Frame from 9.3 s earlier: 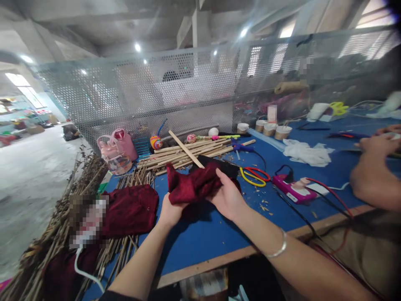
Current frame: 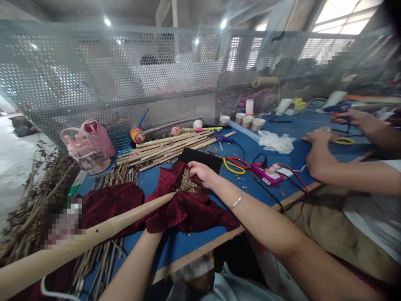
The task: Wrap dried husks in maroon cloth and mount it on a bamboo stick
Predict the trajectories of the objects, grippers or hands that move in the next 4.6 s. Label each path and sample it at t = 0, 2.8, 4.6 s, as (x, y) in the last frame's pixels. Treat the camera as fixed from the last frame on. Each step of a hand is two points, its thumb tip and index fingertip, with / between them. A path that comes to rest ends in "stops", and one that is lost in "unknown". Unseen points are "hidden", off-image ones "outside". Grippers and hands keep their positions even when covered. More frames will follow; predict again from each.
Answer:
maroon cloth: (185, 207) (174, 193) (175, 200)
bamboo stick: (88, 238) (159, 91) (162, 81)
right hand: (190, 175)/(190, 168) (158, 166)/(159, 160) (159, 194)/(159, 193)

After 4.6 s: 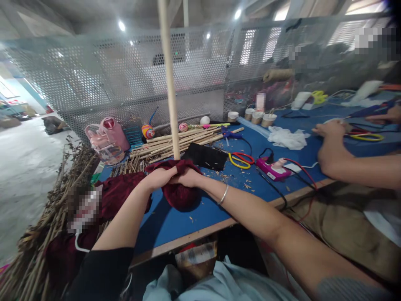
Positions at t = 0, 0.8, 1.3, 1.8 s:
maroon cloth: (180, 187) (184, 174) (179, 171) hidden
bamboo stick: (169, 79) (217, 80) (189, 81) hidden
right hand: (166, 181)/(167, 180) (174, 169)/(172, 166) (170, 164)/(168, 167) (174, 140)/(183, 143)

